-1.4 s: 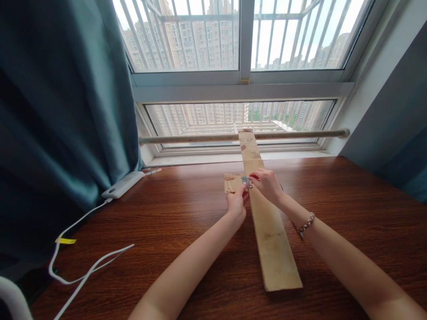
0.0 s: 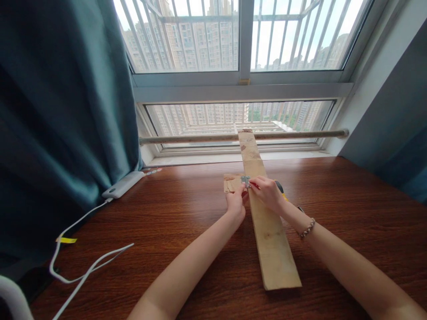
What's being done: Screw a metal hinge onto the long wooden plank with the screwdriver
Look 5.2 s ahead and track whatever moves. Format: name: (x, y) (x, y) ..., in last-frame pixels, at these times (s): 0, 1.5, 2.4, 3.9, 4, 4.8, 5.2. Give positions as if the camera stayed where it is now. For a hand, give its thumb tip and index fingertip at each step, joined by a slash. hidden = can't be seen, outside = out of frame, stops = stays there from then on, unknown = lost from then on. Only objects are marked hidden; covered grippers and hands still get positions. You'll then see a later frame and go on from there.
black and yellow screwdriver: (281, 189) (290, 159) (279, 165) (286, 183) (283, 189) (281, 192) (282, 193)
right hand: (251, 183)/(249, 186) (284, 158)/(284, 159) (268, 170)/(270, 167) (280, 181)/(285, 183) (278, 186)/(282, 187) (276, 191)/(281, 190) (276, 192)/(282, 191)

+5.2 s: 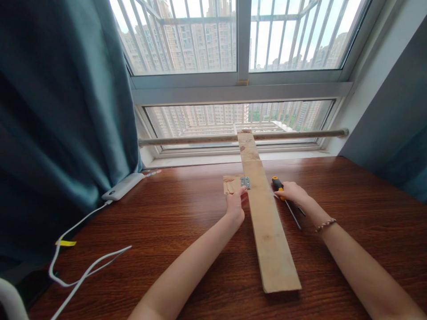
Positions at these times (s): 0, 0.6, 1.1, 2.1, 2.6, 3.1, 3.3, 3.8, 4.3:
black and yellow screwdriver: (282, 194) (282, 194) (282, 194) (282, 194) (282, 194) (282, 194) (282, 194) (283, 193) (287, 160)
right hand: (275, 193)/(282, 192) (295, 207)/(297, 202) (301, 210)/(295, 204) (247, 183)/(246, 182) (245, 186)/(244, 190) (251, 178)/(253, 179) (272, 181)/(278, 182) (280, 190)/(285, 190) (285, 159)/(285, 160)

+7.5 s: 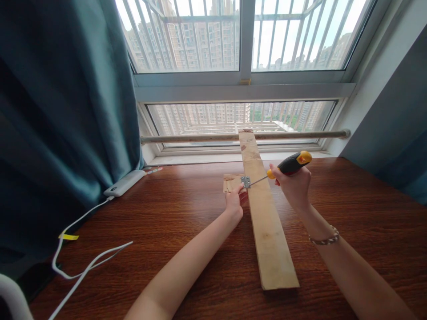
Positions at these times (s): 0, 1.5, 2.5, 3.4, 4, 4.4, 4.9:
black and yellow screwdriver: (281, 169) (276, 166) (275, 168) (274, 169) (271, 170) (284, 162) (299, 188)
right hand: (270, 165)/(275, 173) (265, 170)/(270, 162) (263, 170)/(267, 169) (264, 169)/(265, 168) (261, 175)/(264, 169) (280, 157)/(280, 160) (294, 190)/(299, 193)

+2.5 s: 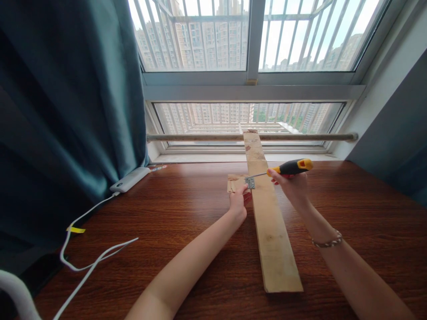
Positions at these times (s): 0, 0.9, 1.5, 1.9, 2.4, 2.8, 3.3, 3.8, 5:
black and yellow screwdriver: (281, 170) (281, 170) (277, 171) (290, 163) (304, 191) (301, 196) (301, 194) (304, 199) (304, 199)
long wooden plank: (268, 214) (268, 214) (268, 214) (268, 214) (268, 214) (268, 214) (268, 214) (268, 214) (279, 214)
small wooden piece: (236, 183) (236, 183) (236, 183) (236, 183) (236, 182) (236, 183) (238, 181) (245, 172) (271, 180)
left hand: (248, 185)/(246, 186) (248, 185)/(247, 186) (248, 185)/(246, 185) (248, 185)/(245, 185) (248, 184)/(246, 185) (248, 185)/(245, 184) (254, 188)/(251, 185) (258, 185)/(254, 177) (272, 194)/(271, 192)
right hand: (269, 171)/(273, 170) (269, 170)/(271, 169) (267, 176)/(270, 170) (286, 158)/(286, 161) (299, 192)/(303, 195) (299, 198)/(303, 200) (293, 193)/(307, 192) (244, 185)/(239, 177) (282, 186)/(275, 182)

